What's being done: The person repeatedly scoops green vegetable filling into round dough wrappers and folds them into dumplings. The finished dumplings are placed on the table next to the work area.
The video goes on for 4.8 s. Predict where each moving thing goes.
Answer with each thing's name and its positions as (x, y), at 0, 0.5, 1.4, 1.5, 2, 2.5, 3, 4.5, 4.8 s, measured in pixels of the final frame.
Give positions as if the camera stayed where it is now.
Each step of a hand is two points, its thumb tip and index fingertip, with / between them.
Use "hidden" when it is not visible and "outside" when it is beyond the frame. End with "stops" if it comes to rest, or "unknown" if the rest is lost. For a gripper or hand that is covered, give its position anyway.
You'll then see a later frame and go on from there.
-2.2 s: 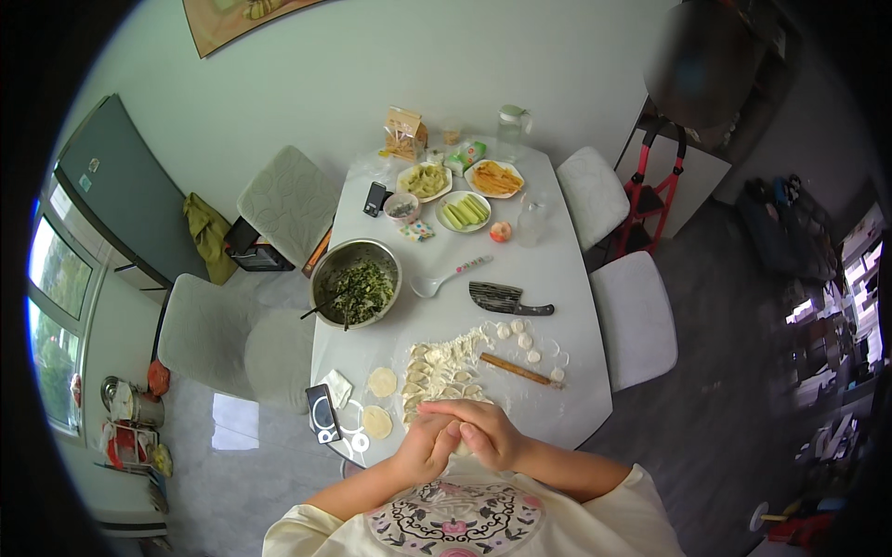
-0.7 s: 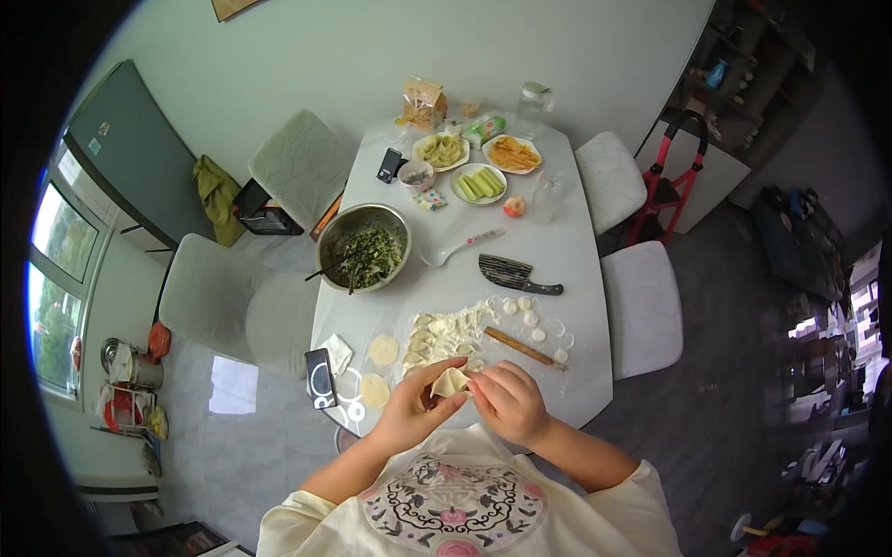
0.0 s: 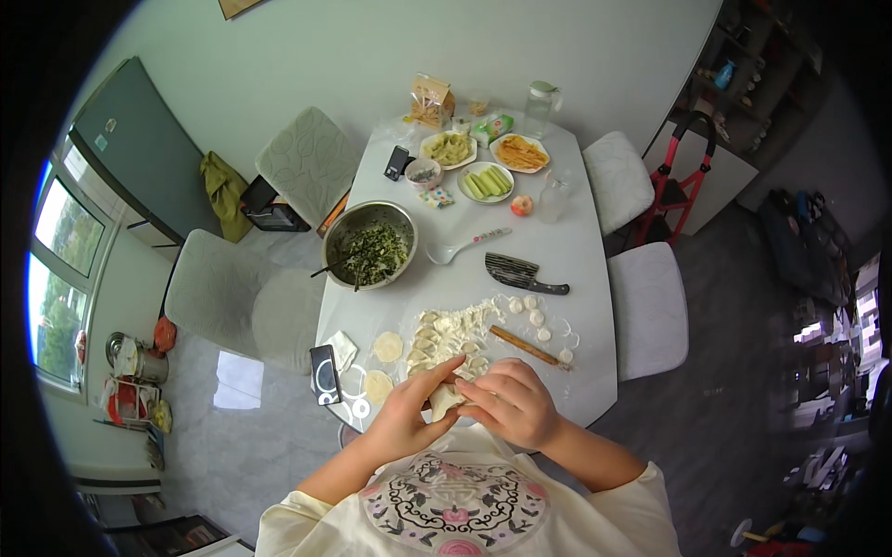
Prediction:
left hand: (458, 414)/(463, 357) (456, 418)/(465, 362) (467, 416)/(471, 384) (467, 416)/(470, 386) (466, 418)/(468, 398) (465, 415)/(462, 402) (462, 407)/(461, 396) (464, 409)/(465, 387) (452, 407)/(454, 371)
right hand: (472, 399)/(467, 383) (466, 411)/(461, 395) (456, 406)/(454, 396) (459, 404)/(457, 394) (456, 404)/(454, 391) (455, 399)/(452, 388) (455, 394)/(446, 376) (450, 400)/(435, 383) (447, 405)/(444, 374)

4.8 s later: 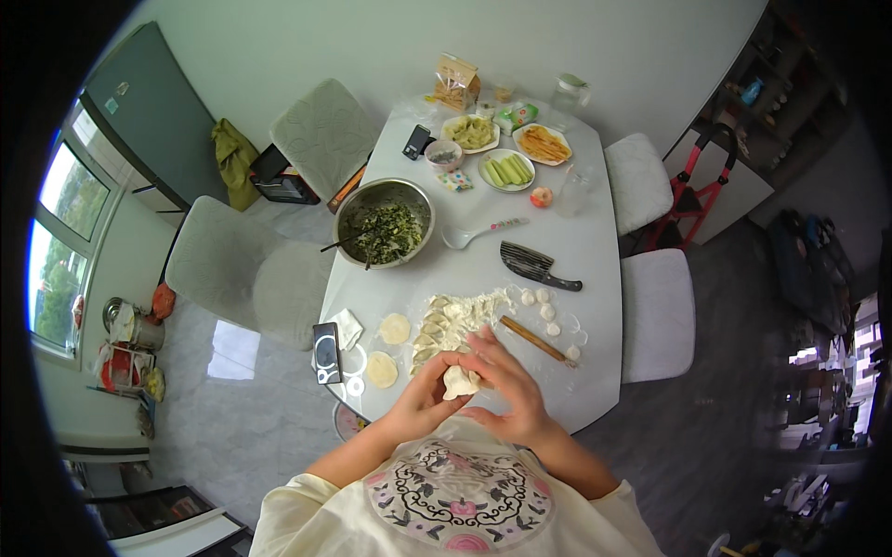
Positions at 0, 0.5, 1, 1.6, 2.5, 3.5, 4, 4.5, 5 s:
folded dumpling: (460, 382) (461, 378) (466, 363) (462, 369) (448, 385) (453, 397) stops
left hand: (465, 399)/(472, 362) (483, 392)/(480, 346) (461, 357)/(477, 365) (444, 341)/(470, 378) (468, 394)/(465, 379) (395, 409)/(397, 411) (380, 377)/(368, 370) (400, 336)/(387, 330) (409, 340)/(398, 336)
right hand: (463, 398)/(464, 366) (477, 389)/(466, 373) (480, 357)/(468, 338) (480, 358)/(459, 348) (461, 382)/(454, 375) (461, 404)/(462, 399) (468, 397)/(469, 393) (442, 339)/(441, 335) (405, 262)/(402, 255)

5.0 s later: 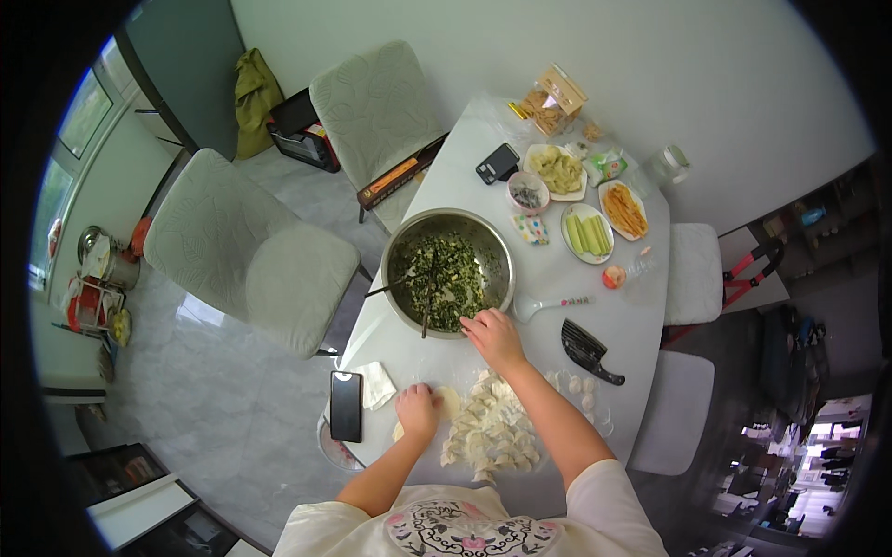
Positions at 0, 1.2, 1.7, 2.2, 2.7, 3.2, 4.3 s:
round dough wrapper: (445, 402) (442, 381) (436, 331) (444, 295) (442, 295) (426, 307) (468, 352)
small metal spoon: hidden (470, 316) (486, 301) (456, 317) (476, 311) (477, 302) hidden
left hand: (439, 401)/(428, 394) (431, 376)/(441, 376) (419, 325)/(429, 320) (415, 290)/(433, 282) (412, 287)/(437, 280) (397, 299)/(420, 293) (448, 338)/(470, 334)
right hand: (466, 331)/(464, 322) (493, 302)/(484, 307) (521, 300)/(504, 303) (470, 358)/(464, 343) (500, 346)/(496, 331) (491, 321)/(487, 306) (474, 361)/(482, 354)

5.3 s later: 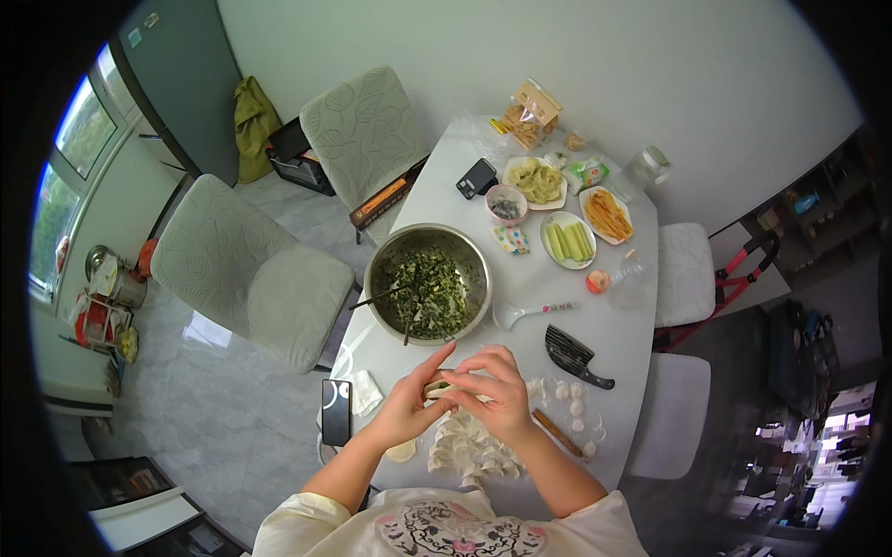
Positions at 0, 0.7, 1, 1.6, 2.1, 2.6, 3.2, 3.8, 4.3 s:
round dough wrapper: (439, 389) (459, 404) (459, 418) (478, 430) (500, 428) (498, 443) (499, 454) (513, 487) (514, 497)
left hand: (457, 402)/(451, 345) (455, 419)/(470, 371) (480, 423)/(481, 400) (489, 438)/(479, 415) (487, 427)/(498, 390) (492, 439)/(507, 402) (497, 454)/(511, 440) (508, 471)/(506, 476) (506, 495)/(507, 488)
right hand: (455, 387)/(452, 373) (467, 404)/(469, 394) (475, 421)/(478, 413) (480, 435)/(481, 423) (478, 437)/(468, 402) (476, 447)/(467, 409) (523, 443)/(491, 418) (523, 476)/(476, 425) (513, 491)/(476, 449)

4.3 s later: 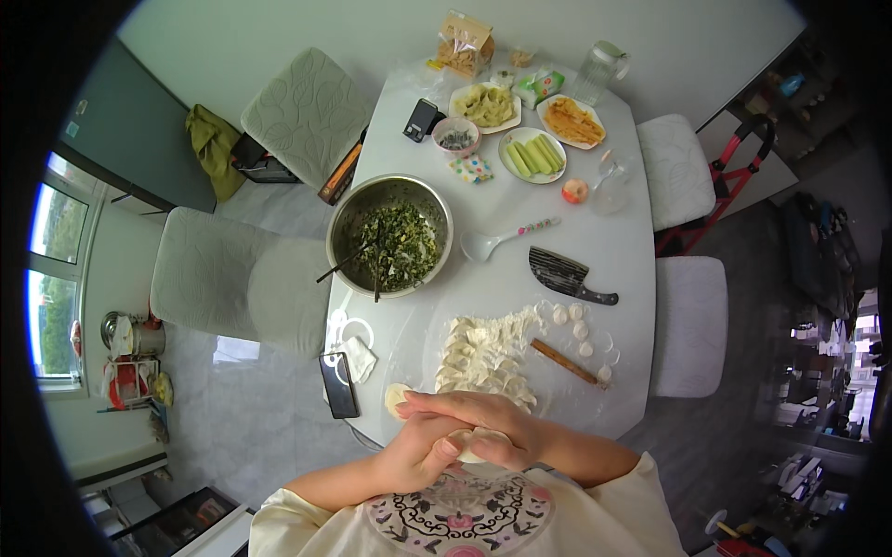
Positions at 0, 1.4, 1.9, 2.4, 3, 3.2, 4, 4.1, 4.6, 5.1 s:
round dough wrapper: (474, 446) (475, 428) (485, 466) (490, 438) (495, 407) (502, 430) (504, 445) (504, 447) (499, 439) (513, 495)
left hand: (459, 444)/(477, 435) (456, 415)/(487, 422) (474, 450)/(486, 447) (487, 472)/(492, 468) (475, 384)/(507, 413) (501, 411)/(504, 428) (507, 447)/(514, 450) (504, 424)/(513, 441) (512, 455)/(518, 419) (528, 507)/(531, 470)
right hand: (468, 440)/(416, 395) (487, 417)/(438, 382) (486, 452)/(444, 400) (480, 475)/(465, 430) (503, 397)/(470, 363) (508, 413)/(486, 371) (501, 452)/(476, 418) (511, 429)/(469, 400) (526, 443)/(532, 441) (536, 499)/(544, 497)

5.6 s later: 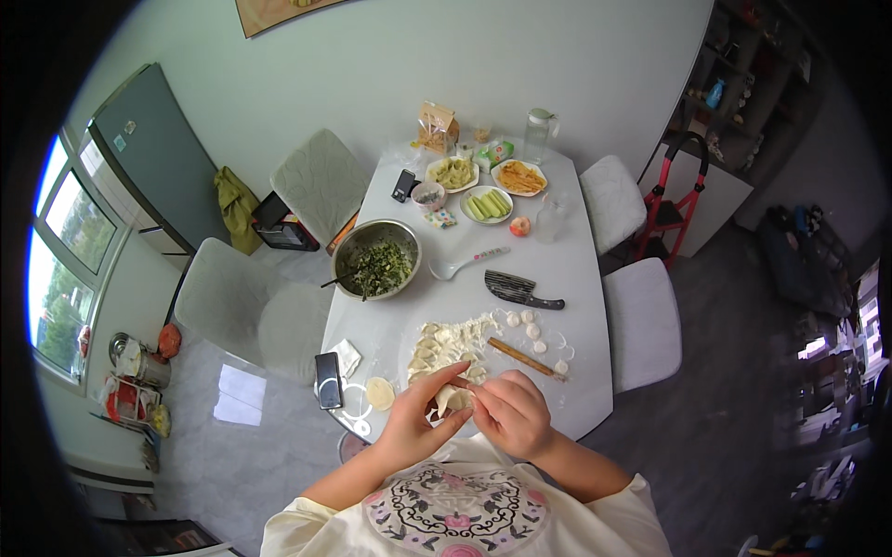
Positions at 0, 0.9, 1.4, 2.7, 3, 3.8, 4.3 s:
left hand: (466, 414)/(464, 365) (464, 421)/(473, 367) (463, 427)/(460, 405) (467, 408)/(470, 373) (464, 411)/(467, 382) (463, 405)/(468, 376) (456, 396)/(468, 377)
right hand: (473, 399)/(475, 387) (467, 404)/(462, 384) (462, 408)/(457, 390) (457, 396)/(453, 378) (460, 386)/(451, 376) (457, 395)/(453, 369) (470, 392)/(462, 373)

